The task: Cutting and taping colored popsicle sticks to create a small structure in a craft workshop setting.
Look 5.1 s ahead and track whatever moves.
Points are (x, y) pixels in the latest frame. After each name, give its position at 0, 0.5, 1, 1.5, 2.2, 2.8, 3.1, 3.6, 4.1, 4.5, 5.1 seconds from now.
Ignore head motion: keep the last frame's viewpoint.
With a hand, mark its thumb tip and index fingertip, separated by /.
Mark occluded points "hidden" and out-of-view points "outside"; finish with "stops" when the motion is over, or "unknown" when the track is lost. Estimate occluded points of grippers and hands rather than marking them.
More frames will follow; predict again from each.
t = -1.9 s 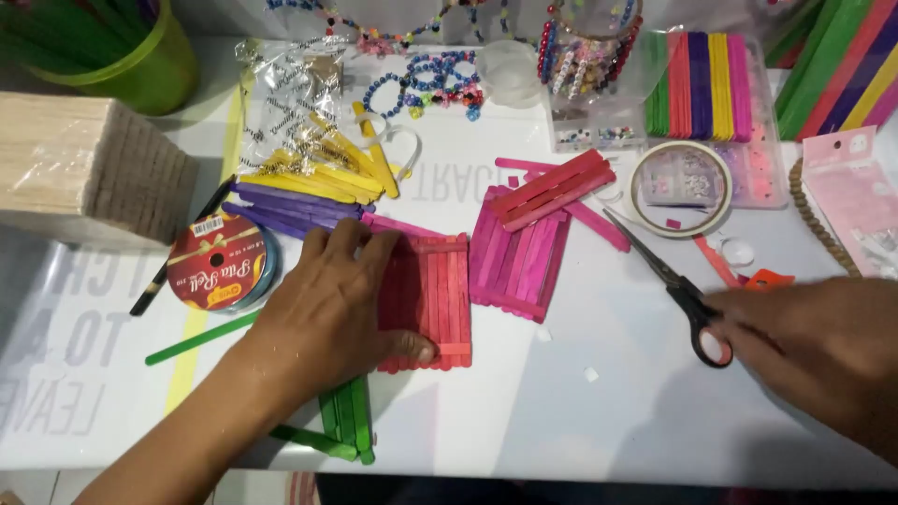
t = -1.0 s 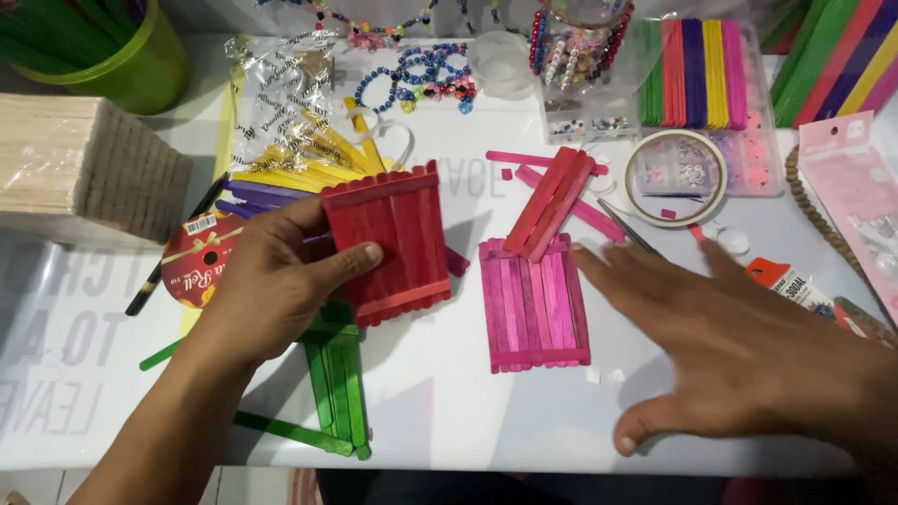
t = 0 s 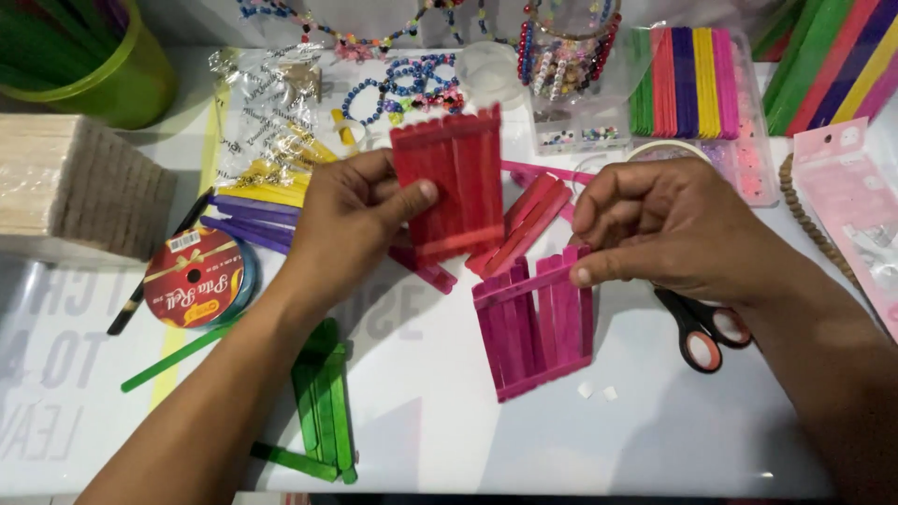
red popsicle stick panel: (452, 184) (522, 177) (532, 186) (519, 175) (522, 186) (528, 207) (522, 207) (529, 197) (522, 205) (530, 206) (520, 187)
pink popsicle stick panel: (535, 324) (538, 242) (533, 235) (513, 230) (518, 234) (522, 241) (516, 242) (523, 243) (515, 253) (519, 261) (512, 260)
left hand: (433, 190)/(441, 170) (482, 225)/(503, 226) (475, 224)/(510, 215) (469, 221)/(483, 219) (467, 231)/(430, 262) (472, 241)/(475, 236) (472, 243)/(475, 237) (471, 244)/(479, 244) (473, 245)/(472, 260) (480, 247)/(473, 268) (506, 263)/(500, 216)
right hand: (574, 281)/(575, 239) (581, 193)/(627, 173) (571, 200)/(620, 187) (579, 251)/(580, 190) (576, 219)/(581, 207) (571, 240)/(600, 228) (572, 237)/(591, 220) (572, 223)/(599, 218) (573, 258)/(586, 236) (582, 263)/(586, 239) (569, 244)/(581, 233)

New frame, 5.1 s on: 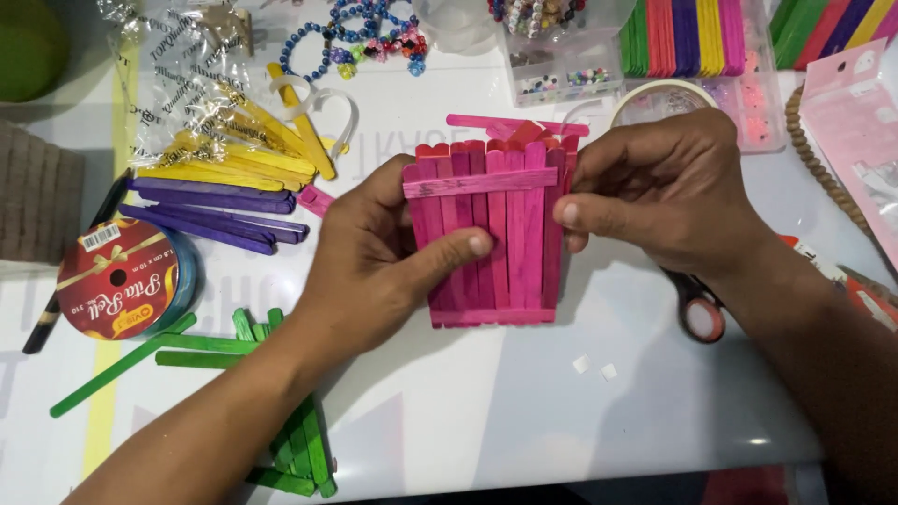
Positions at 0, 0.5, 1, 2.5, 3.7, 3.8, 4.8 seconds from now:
red popsicle stick panel: (494, 149) (474, 179) (450, 185) (483, 186) (407, 215) (437, 220) (503, 228)
pink popsicle stick panel: (490, 237) (470, 254) (464, 253) (484, 229) (481, 230) (502, 220) hidden
left hand: (482, 244)/(472, 185) (487, 246)/(475, 219) (490, 241)/(484, 242) (457, 232)/(477, 206) (454, 234)/(457, 226) (431, 240)/(450, 215) (452, 233)/(472, 206)
right hand: (556, 213)/(570, 199) (556, 249)/(544, 212) (535, 237)/(541, 219) (530, 224)/(563, 204) (544, 228)/(551, 201) (546, 219)/(567, 196) (548, 243)/(537, 223)

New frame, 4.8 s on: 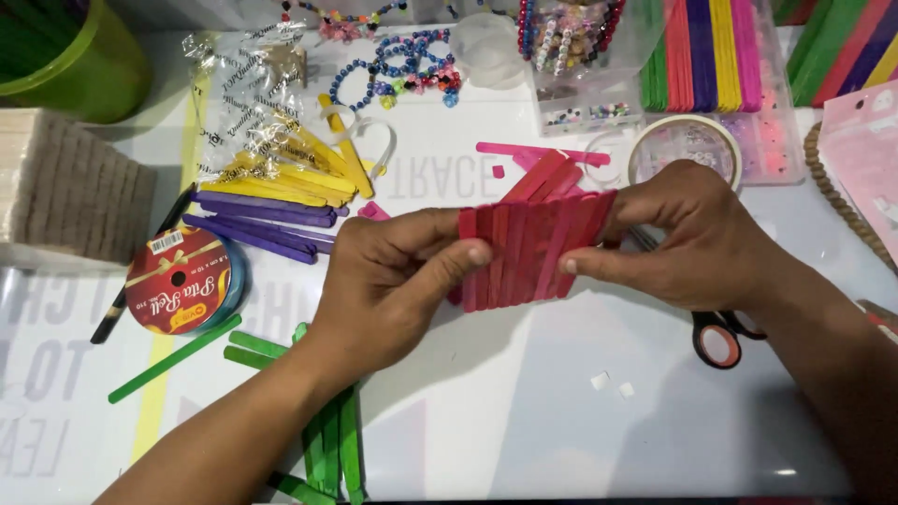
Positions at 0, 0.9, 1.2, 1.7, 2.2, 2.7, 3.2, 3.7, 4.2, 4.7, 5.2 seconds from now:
red popsicle stick panel: (528, 248) (518, 249) (514, 244) (514, 252) (518, 250) (506, 235) (496, 231) (490, 235) (474, 221) (454, 212) (459, 216)
black-handled scissors: (710, 325) (710, 325) (710, 325) (710, 325) (710, 325) (710, 325) (710, 325) (710, 325) (710, 325) (677, 286) (685, 285)
left hand: (482, 251)/(501, 227) (469, 246)/(485, 208) (465, 236)/(481, 206) (470, 230)/(484, 216) (469, 242)/(494, 218) (459, 211)/(470, 241) (516, 271)/(521, 211) (529, 270)/(529, 236) (513, 250)/(509, 206) (486, 243)/(487, 187) (497, 246)/(446, 278)
right hand: (568, 264)/(559, 246) (570, 275)/(567, 252) (562, 266)/(575, 258) (552, 259)/(570, 265) (563, 261)/(573, 256) (555, 242)/(561, 247) (543, 248)/(550, 242) (539, 252)/(554, 258) (595, 275)/(576, 191) (701, 349)/(716, 353) (712, 340)/(771, 353)

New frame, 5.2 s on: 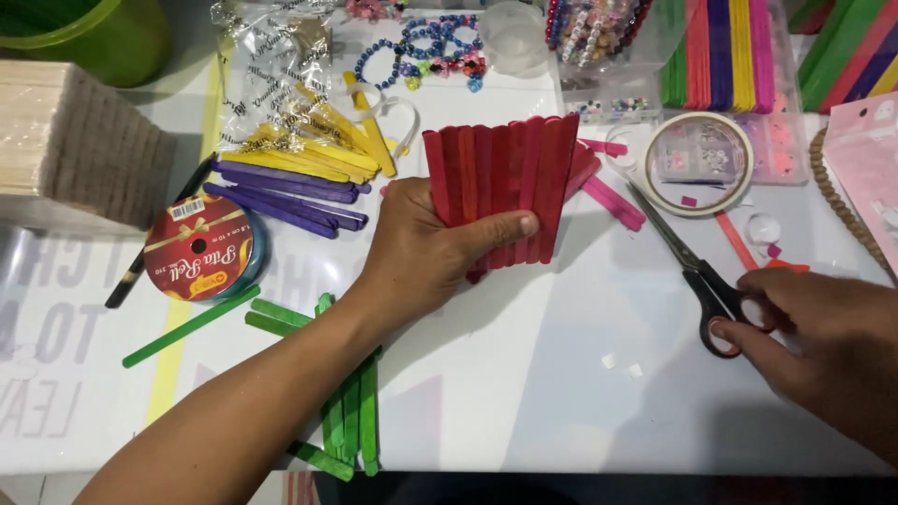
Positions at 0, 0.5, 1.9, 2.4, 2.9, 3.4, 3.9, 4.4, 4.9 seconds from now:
red popsicle stick panel: (498, 191) (501, 181) (476, 99) (477, 105) (474, 105) (475, 119) (496, 121) (484, 124) (491, 122)
black-handled scissors: (697, 272) (718, 284) (601, 252) (606, 255) (604, 258) (607, 260) (611, 251) (623, 240) (607, 246)
left hand: (533, 221)/(482, 250) (535, 220)/(529, 191) (526, 140)/(516, 92) (531, 150)/(516, 104) (519, 150)/(499, 91) (525, 163)/(501, 106) (533, 156)/(521, 121) (529, 136)/(517, 107) (538, 148)/(529, 106)
right hand: (720, 325)/(776, 338) (758, 336)/(742, 285) (580, 380)/(603, 259) (580, 380)/(608, 257) (575, 379)/(613, 250) (575, 382)/(619, 251) (586, 386)/(614, 253) (689, 344)/(574, 270) (605, 373)/(582, 262)

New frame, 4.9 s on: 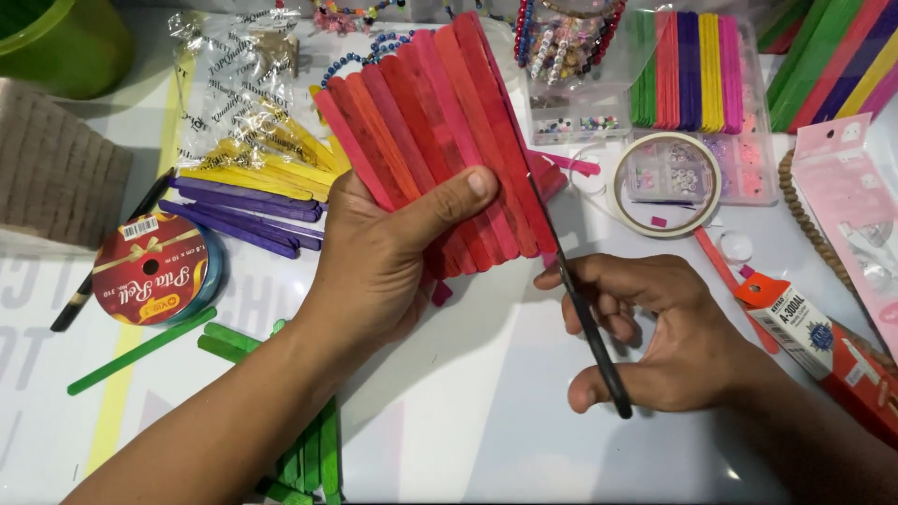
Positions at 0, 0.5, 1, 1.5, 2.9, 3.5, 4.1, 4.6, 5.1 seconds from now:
red popsicle stick panel: (438, 150) (434, 156) (446, 165) (440, 169) (464, 182) (463, 182) (474, 193) (475, 194) (481, 198)
black-handled scissors: (567, 275) (575, 282) (578, 283) (580, 289) (578, 282) (585, 285) (588, 284) (586, 290) (586, 291)
left hand: (484, 180)/(481, 133) (487, 193)/(472, 158) (496, 207)/(482, 148) (494, 211)/(476, 156) (515, 224)/(504, 166) (509, 206)/(502, 157) (521, 225)/(515, 183) (528, 234)/(521, 185) (532, 239)/(526, 192)
right hand: (566, 406)/(546, 289) (541, 387)/(596, 315) (539, 398)/(590, 298) (542, 368)/(600, 311) (533, 389)/(596, 303) (611, 420)/(610, 341) (538, 378)/(583, 296) (541, 390)/(597, 312) (535, 389)/(595, 304)

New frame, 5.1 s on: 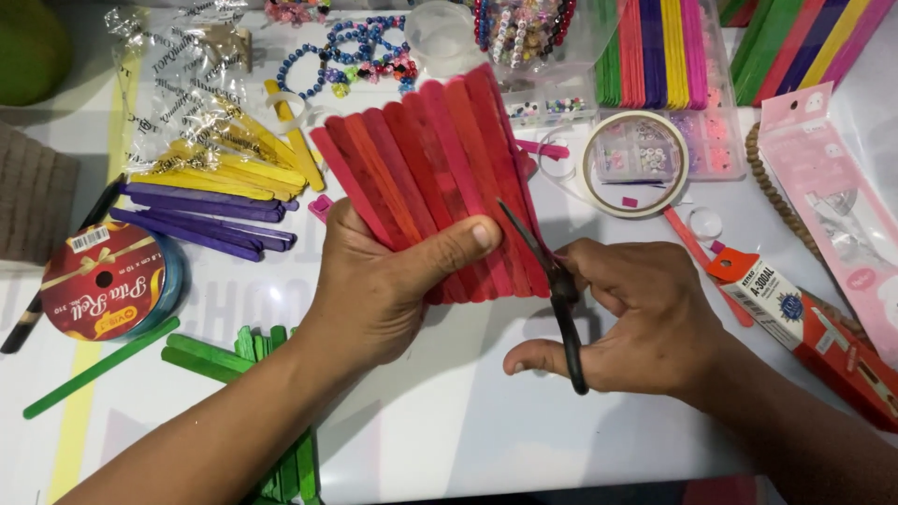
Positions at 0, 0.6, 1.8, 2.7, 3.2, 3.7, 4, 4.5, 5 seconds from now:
red popsicle stick panel: (435, 188) (442, 197) (453, 194) (422, 177) (423, 175) (413, 175) (424, 185) (436, 195) (432, 192)
black-handled scissors: (556, 278) (559, 283) (558, 277) (542, 271) (532, 270) (529, 266) (533, 272) (541, 273) (540, 274)
left hand: (489, 228)/(482, 180) (492, 234)/(488, 183) (493, 221)/(488, 176) (471, 206)/(462, 166) (458, 206)/(448, 150) (455, 203)/(441, 142) (470, 213)/(458, 166) (479, 226)/(470, 171) (476, 223)/(464, 167)
right hand: (511, 380)/(565, 290) (512, 385)/(580, 305) (553, 415)/(527, 301) (522, 391)/(540, 310) (514, 393)/(538, 276) (504, 362)/(548, 287) (501, 372)/(549, 296) (502, 382)/(558, 300) (497, 367)/(552, 301)

